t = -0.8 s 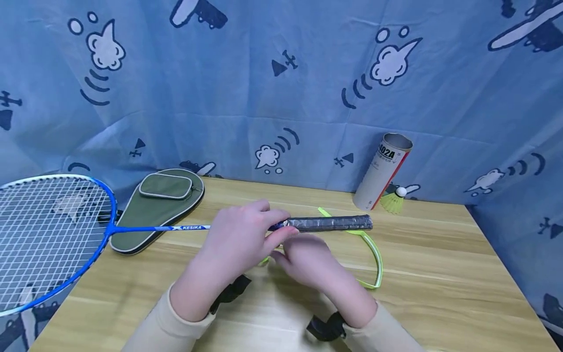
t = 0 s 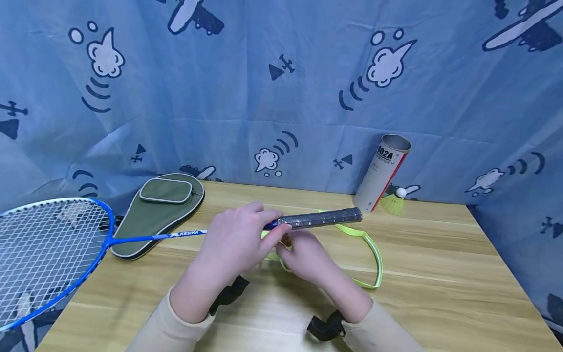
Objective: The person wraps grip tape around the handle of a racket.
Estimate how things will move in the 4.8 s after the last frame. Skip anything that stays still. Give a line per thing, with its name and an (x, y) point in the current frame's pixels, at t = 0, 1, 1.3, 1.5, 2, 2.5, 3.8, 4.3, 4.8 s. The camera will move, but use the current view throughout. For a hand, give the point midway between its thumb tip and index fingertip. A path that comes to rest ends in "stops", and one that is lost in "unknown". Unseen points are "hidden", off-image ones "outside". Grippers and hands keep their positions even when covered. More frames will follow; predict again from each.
blue and white badminton racket: (172, 236) (190, 251) (192, 252) (199, 252) (197, 252) (185, 249) (192, 242) stops
neon yellow-green grip tape: (343, 230) (331, 272) (330, 274) (335, 273) (324, 273) (311, 267) (322, 268) (323, 270) (331, 268)
left hand: (296, 223) (312, 223) (314, 227) (317, 230) (315, 228) (306, 223) (305, 239) (302, 242) (309, 240)
right hand: (287, 243) (322, 239) (319, 237) (324, 237) (322, 239) (318, 240) (323, 233) stops

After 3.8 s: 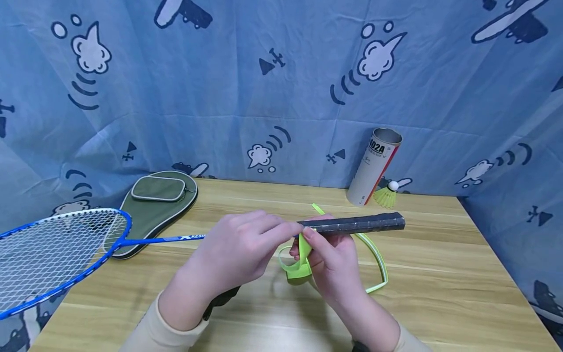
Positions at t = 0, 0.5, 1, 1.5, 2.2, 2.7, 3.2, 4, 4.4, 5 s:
blue and white badminton racket: (183, 239) (183, 240) (186, 241) (178, 241) (178, 243) (182, 245) (189, 243) (188, 249) (187, 249) (183, 252)
left hand: (296, 233) (294, 236) (301, 234) (293, 227) (297, 236) (294, 235) (296, 236) (297, 233) (298, 228) (296, 216)
right hand: (314, 227) (315, 228) (317, 227) (298, 242) (299, 233) (300, 236) (307, 231) (309, 227) (309, 228) (306, 236)

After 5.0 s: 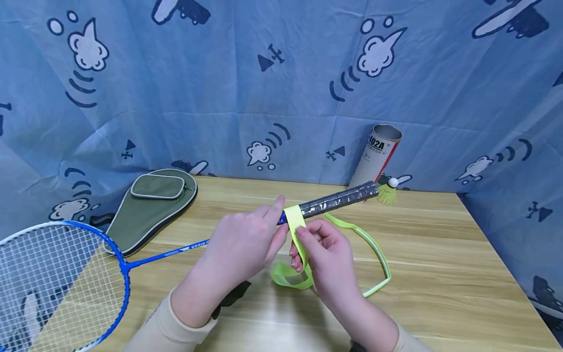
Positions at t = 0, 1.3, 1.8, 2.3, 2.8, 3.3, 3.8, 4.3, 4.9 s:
blue and white badminton racket: (183, 249) (186, 259) (188, 258) (185, 259) (198, 233) (186, 235) (185, 242) (196, 241) (184, 239)
neon yellow-green grip tape: (301, 248) (301, 256) (302, 256) (295, 261) (309, 257) (302, 256) (302, 257) (311, 257) (311, 258)
left hand: (296, 214) (299, 225) (295, 236) (295, 240) (301, 220) (290, 215) (299, 222) (302, 224) (287, 219)

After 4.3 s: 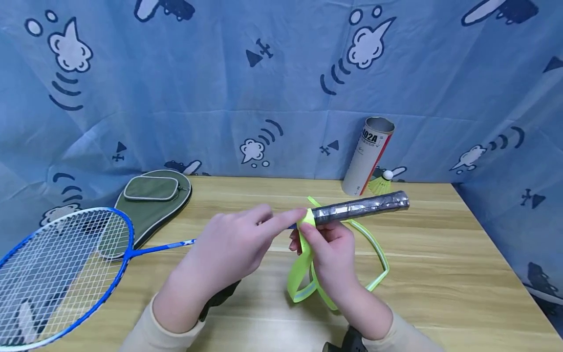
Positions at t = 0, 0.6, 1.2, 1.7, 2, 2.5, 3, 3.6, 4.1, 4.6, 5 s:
blue and white badminton racket: (187, 242) (175, 241) (190, 239) (193, 225) (198, 225) (199, 228) (207, 212) (207, 218) (202, 215) (203, 218) (204, 219)
neon yellow-green grip tape: (304, 254) (305, 255) (315, 255) (325, 250) (326, 252) (324, 252) (339, 245) (339, 246) (335, 242) stops
left hand: (294, 222) (279, 217) (287, 226) (266, 222) (264, 224) (263, 226) (251, 207) (252, 214) (245, 213) (248, 217) (247, 221)
right hand: (307, 223) (303, 229) (317, 220) (324, 220) (321, 222) (325, 233) (341, 220) (344, 220) (337, 221) (343, 219) (345, 220)

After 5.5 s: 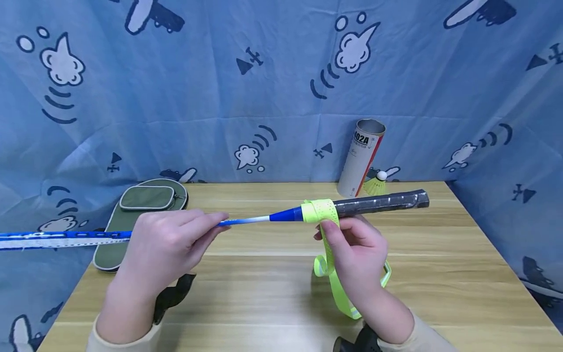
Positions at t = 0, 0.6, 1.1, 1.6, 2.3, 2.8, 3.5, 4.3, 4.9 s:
blue and white badminton racket: (192, 227) (187, 224) (192, 221) (189, 214) (187, 222) (193, 223) (190, 213) (193, 218) (191, 214)
neon yellow-green grip tape: (329, 244) (327, 241) (328, 238) (328, 234) (328, 233) (329, 223) (328, 219) (331, 217) (330, 214)
left hand: (237, 223) (236, 220) (232, 221) (230, 210) (231, 222) (232, 224) (229, 210) (223, 216) (227, 212)
right hand: (332, 225) (333, 228) (334, 225) (336, 221) (335, 224) (341, 228) (339, 226) (345, 222) (343, 221)

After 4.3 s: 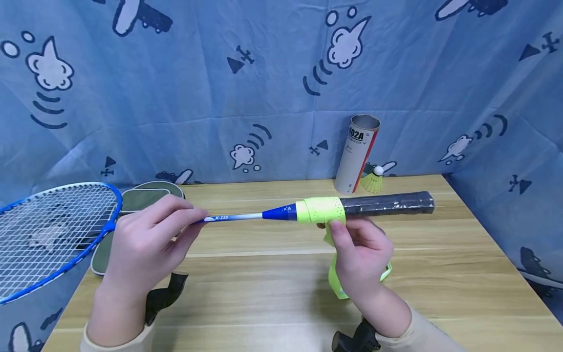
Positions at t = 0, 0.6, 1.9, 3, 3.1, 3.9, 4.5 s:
left hand: (215, 218) (219, 213) (217, 213) (213, 205) (212, 208) (214, 213) (215, 206)

